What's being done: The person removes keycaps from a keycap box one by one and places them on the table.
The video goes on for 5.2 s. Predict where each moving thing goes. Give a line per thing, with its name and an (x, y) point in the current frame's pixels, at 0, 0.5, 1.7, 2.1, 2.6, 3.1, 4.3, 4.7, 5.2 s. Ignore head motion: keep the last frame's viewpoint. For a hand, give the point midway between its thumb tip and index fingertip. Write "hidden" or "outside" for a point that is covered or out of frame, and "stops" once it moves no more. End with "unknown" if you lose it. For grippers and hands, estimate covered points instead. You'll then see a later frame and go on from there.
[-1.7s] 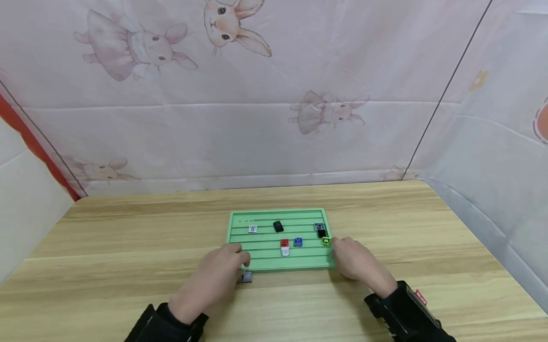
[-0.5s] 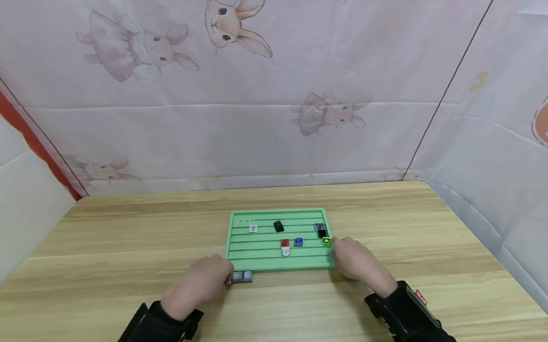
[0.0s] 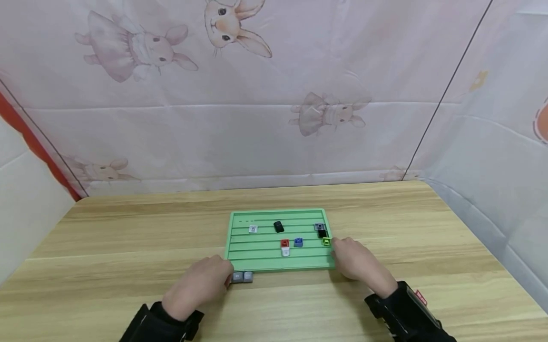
white keycap: (253, 229) (253, 229) (253, 229) (253, 229) (257, 227) hidden hidden (250, 240) (248, 251)
left hand: (221, 287) (223, 283) (241, 235) (252, 225) (253, 226) (251, 225) (250, 234) (247, 241) (244, 253)

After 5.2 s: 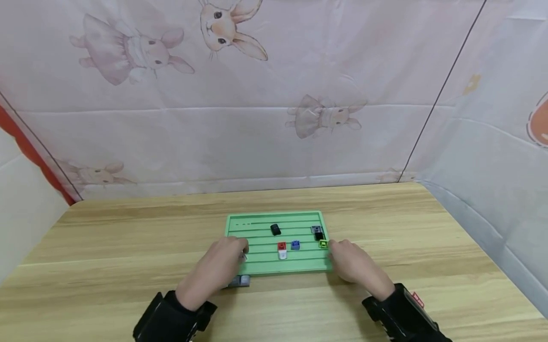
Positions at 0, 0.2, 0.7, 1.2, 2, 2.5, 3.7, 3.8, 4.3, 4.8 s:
white keycap: (244, 255) (243, 255) (243, 257) (244, 260) (253, 267) (260, 273) (266, 287) (265, 287) (263, 287) (259, 284)
left hand: (241, 257) (245, 261) (247, 264) (248, 265) (256, 272) (263, 279) (260, 285) (261, 286) (261, 286) (254, 281)

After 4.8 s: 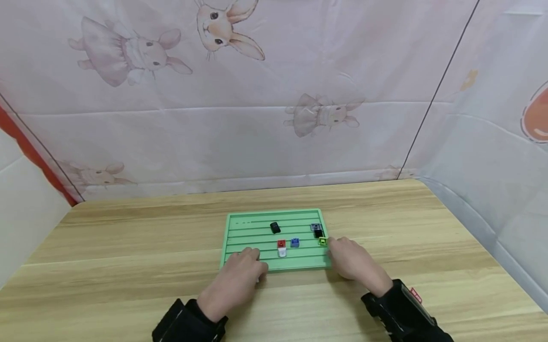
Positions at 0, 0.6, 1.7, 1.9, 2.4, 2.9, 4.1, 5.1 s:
white keycap: (282, 252) (282, 252) (282, 252) (282, 252) (282, 252) (282, 252) hidden (274, 276)
left hand: (254, 279) (254, 277) (250, 268) (251, 269) (260, 263) (276, 251) (279, 254) (271, 276)

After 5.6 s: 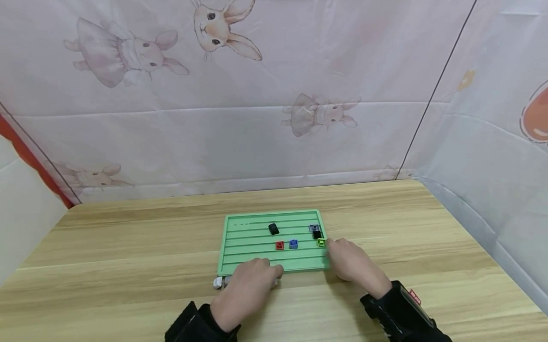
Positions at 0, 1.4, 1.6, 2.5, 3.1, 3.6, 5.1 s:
left hand: (272, 281) (272, 276) (270, 277) (268, 280) (265, 278) (266, 278) (260, 276)

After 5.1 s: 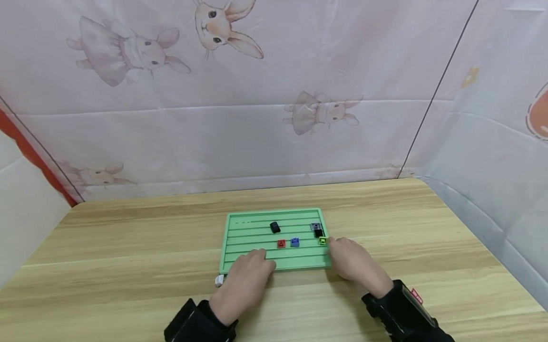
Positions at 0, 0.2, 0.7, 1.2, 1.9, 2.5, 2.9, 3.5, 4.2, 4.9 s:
left hand: (262, 274) (262, 273) (252, 269) (260, 278) (254, 267) (242, 259) (243, 262) (245, 266) (247, 266) (245, 261)

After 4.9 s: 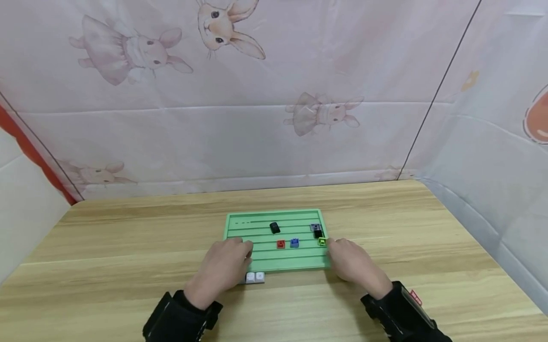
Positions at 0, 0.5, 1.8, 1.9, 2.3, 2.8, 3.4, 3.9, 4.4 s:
left hand: (245, 261) (248, 257) (271, 244) (272, 243) (276, 241) (281, 242) (279, 242) (277, 244) (274, 248)

